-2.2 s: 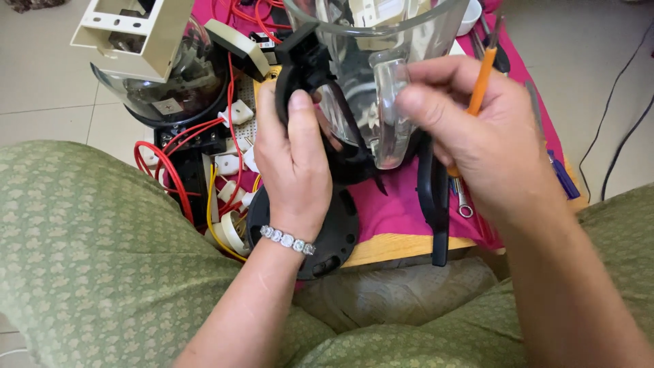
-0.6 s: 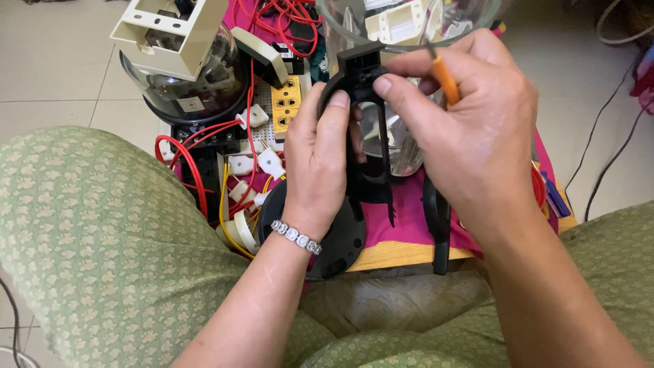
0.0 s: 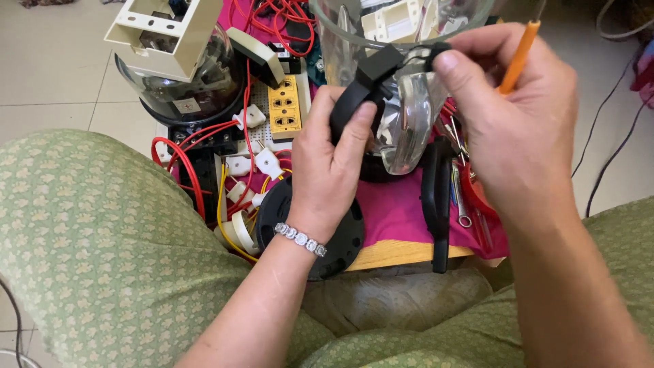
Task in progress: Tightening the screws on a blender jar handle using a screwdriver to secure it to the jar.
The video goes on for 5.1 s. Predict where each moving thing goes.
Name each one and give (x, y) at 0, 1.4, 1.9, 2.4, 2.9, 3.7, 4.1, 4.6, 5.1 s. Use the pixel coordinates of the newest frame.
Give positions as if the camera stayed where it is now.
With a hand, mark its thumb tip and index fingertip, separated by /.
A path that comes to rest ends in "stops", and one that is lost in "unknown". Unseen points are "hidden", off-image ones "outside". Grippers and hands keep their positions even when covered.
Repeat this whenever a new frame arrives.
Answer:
black plastic jar handle frame: (362, 102) (414, 115) (401, 114) (397, 116) (389, 109) (345, 108) (318, 119) (273, 126) (288, 145)
small orange screwdriver: (519, 57) (515, 84) (503, 94) (499, 94) (498, 94) (489, 84) (400, 87) (277, 119) (296, 104)
small black wired switch: (437, 53) (449, 72) (442, 78) (438, 80) (436, 80) (421, 71) (345, 78) (262, 120) (276, 108)
left hand: (369, 112)/(361, 112) (455, 135)/(438, 128) (439, 135)/(377, 116) (434, 130)/(380, 72) (423, 122)/(373, 70) (355, 114)/(330, 68) (278, 102)/(278, 68) (223, 118)/(239, 83) (248, 116)/(271, 104)
right hand: (446, 66)/(450, 50) (456, 82)/(463, 70) (450, 89)/(458, 74) (447, 88)/(452, 78) (443, 88)/(451, 79) (426, 82)/(435, 66) (359, 87)/(361, 67) (277, 127)/(276, 128) (289, 108)/(301, 106)

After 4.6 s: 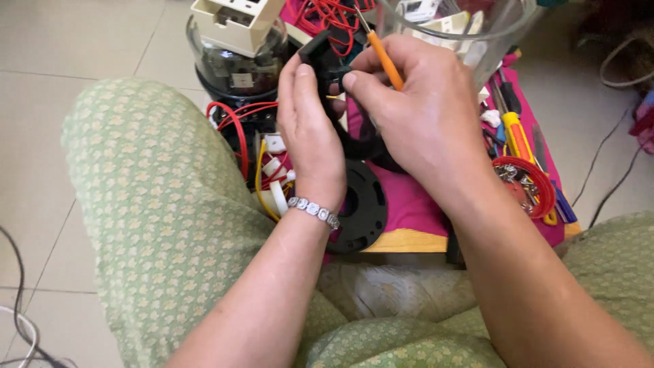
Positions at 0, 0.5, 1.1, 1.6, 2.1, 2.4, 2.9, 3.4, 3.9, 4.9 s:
black plastic jar handle frame: (337, 92) (353, 108) (363, 115) (355, 124) (349, 119) (340, 118) (333, 112) (330, 102) (327, 111) (335, 114)
small orange screwdriver: (384, 59) (389, 57) (462, 52) (467, 162) (473, 169) (479, 175) stops
small black wired switch: (344, 76) (351, 71) (350, 74) (334, 73) (320, 76) (309, 76) (321, 74) (326, 68) (317, 64) (332, 73)
left hand: (301, 75)/(312, 51) (327, 75)/(341, 72) (331, 82)/(336, 72) (324, 76)/(319, 75) (305, 82)/(300, 75) (294, 88)/(286, 76) (306, 87)/(309, 76) (311, 80)/(310, 71) (300, 78)/(308, 71) (316, 81)/(325, 78)
right hand: (357, 83)/(354, 85) (365, 71)/(371, 73) (407, 58)/(417, 33) (464, 174)/(474, 146) (410, 157)/(393, 132) (380, 165)/(388, 130) (343, 132)/(336, 100) (336, 118)/(327, 101) (348, 118)/(333, 100) (353, 74)/(344, 61)

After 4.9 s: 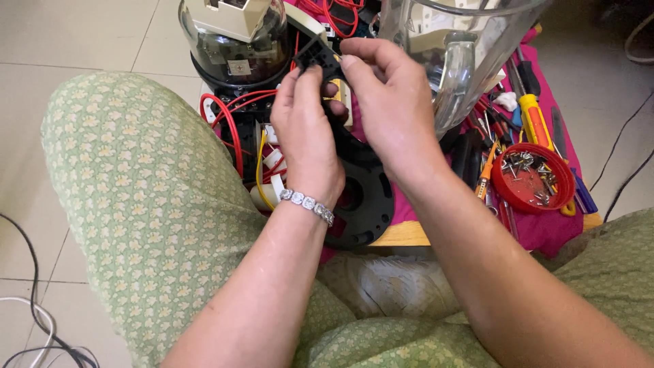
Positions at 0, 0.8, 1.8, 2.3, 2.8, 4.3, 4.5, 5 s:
left hand: (311, 73)/(322, 68) (319, 76)/(325, 57) (319, 65)/(328, 65) (322, 62)/(330, 62) (309, 65)/(315, 68) (294, 68)/(298, 73) stops
right hand: (351, 64)/(342, 49) (353, 64)/(339, 46) (349, 71)/(338, 51) (353, 69)/(335, 51) (359, 107)/(355, 55) (366, 171)/(367, 140) (366, 173)/(368, 138) (356, 163)/(344, 131)

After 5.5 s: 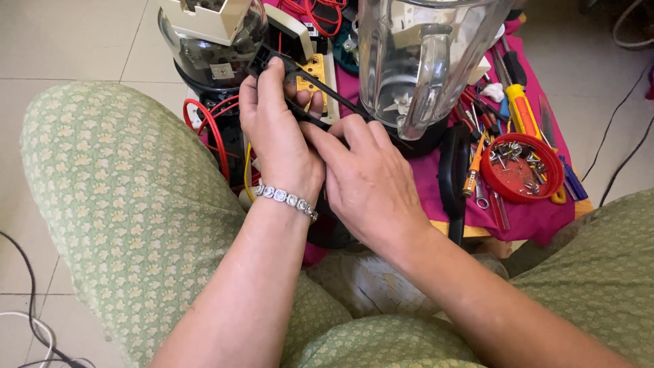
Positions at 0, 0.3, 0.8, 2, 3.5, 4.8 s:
black plastic jar handle frame: (312, 110) (311, 111) (307, 114) (336, 98) (383, 28) (370, 65)
left hand: (270, 67)/(275, 73) (269, 67)/(274, 76) (258, 65)/(261, 71) (295, 30)/(296, 43) (422, 14)/(399, 3) (405, 57)/(392, 41)
right hand: (325, 158)/(306, 125) (332, 161)/(318, 129) (358, 181)/(357, 133) (400, 155)/(407, 148) (400, 153)/(402, 153) (405, 153)/(400, 162)

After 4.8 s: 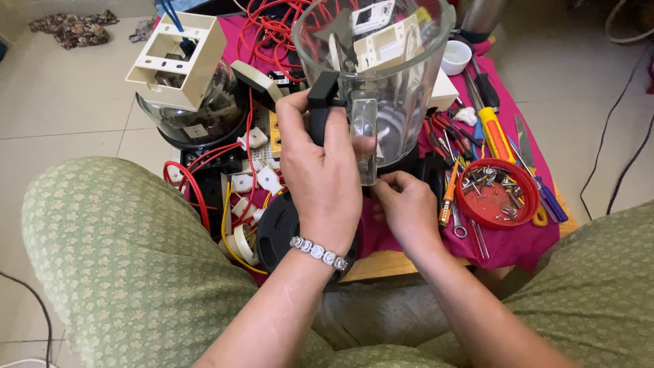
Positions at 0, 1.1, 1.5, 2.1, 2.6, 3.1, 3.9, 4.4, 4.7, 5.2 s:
black plastic jar handle frame: (323, 112) (272, 132) (269, 133) (280, 136) (272, 143) (281, 151) (312, 157) (322, 155) (322, 154) (333, 143)
left hand: (337, 115)/(325, 101) (254, 111)/(252, 103) (260, 120)/(258, 111) (251, 120)/(251, 112) (246, 127)/(247, 119) (255, 121)/(258, 116) (293, 120)/(297, 120) (293, 109)/(297, 109) (293, 111)/(297, 111) (320, 123)/(322, 112)
right hand: (377, 184)/(374, 192) (365, 194)/(365, 186) (362, 193)/(366, 188) (356, 199)/(363, 180) (323, 205)/(325, 161) (323, 221)/(323, 209) (353, 214)/(354, 205) (369, 197)/(366, 191) (369, 199)/(362, 200) (358, 188)/(357, 194)

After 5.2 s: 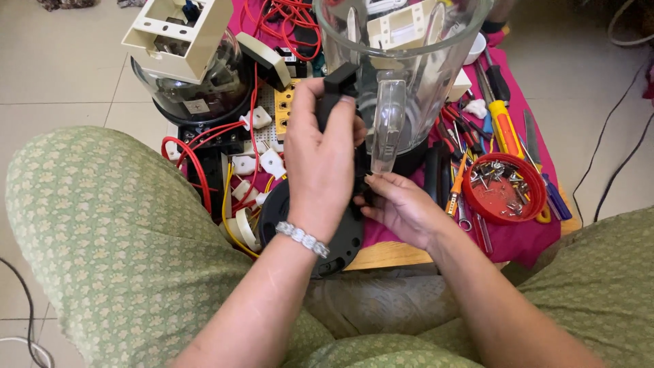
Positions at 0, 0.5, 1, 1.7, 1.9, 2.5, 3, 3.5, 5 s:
black plastic jar handle frame: (349, 128) (352, 112) (362, 113) (370, 118) (377, 118) (394, 124) (390, 116) (382, 113) (365, 107)
clear glass blender jar: (396, 70) (396, 70) (390, 72) (396, 73) (395, 73) (405, 82) (405, 87) (408, 100) (412, 94)
left hand: (344, 104)/(346, 93) (364, 112)/(353, 87) (411, 124)/(347, 56) (419, 129)/(360, 56) (417, 130)/(370, 62) (427, 136)/(377, 64) (420, 133)/(376, 64) (419, 120)/(368, 65) (392, 121)/(367, 85)
right hand: (367, 177)/(366, 183) (368, 180)/(357, 181) (370, 182)/(362, 184) (395, 195)/(389, 198) (401, 197)/(394, 202) (395, 175)/(389, 184) (406, 167)/(404, 176) (412, 153)/(403, 156) (418, 111)/(407, 86)

